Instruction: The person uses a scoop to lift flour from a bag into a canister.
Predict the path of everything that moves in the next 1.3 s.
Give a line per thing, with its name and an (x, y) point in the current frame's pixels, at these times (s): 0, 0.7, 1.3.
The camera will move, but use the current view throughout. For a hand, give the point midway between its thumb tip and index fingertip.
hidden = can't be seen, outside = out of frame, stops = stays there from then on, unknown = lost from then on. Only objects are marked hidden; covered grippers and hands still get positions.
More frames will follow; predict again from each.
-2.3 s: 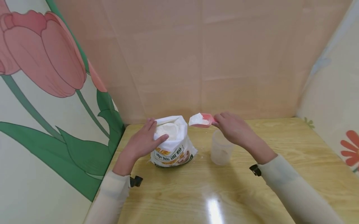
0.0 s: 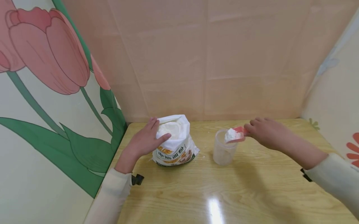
pink plastic scoop: (237, 134) (235, 133) (231, 128)
right hand: (256, 135) (251, 131) (248, 128)

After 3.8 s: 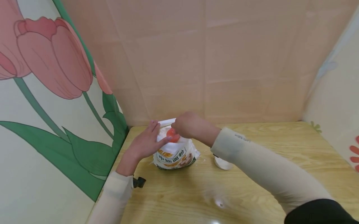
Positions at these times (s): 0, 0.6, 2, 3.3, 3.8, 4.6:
pink plastic scoop: (173, 134) (167, 135) (172, 131) (172, 128) (180, 127) (201, 127)
right hand: (185, 132) (179, 135) (187, 130) (189, 130) (195, 129) (218, 131)

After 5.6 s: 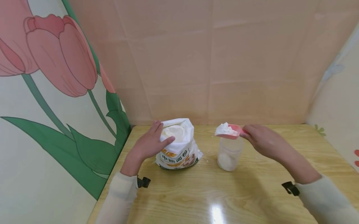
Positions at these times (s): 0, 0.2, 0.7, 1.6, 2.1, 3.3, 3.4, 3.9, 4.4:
pink plastic scoop: (231, 131) (234, 132) (243, 136) (245, 140) (243, 141) (241, 141) (241, 140) (241, 137) (237, 136)
right hand: (249, 137) (253, 138) (261, 141) (263, 145) (263, 145) (257, 139) (257, 139) (256, 136) (254, 138)

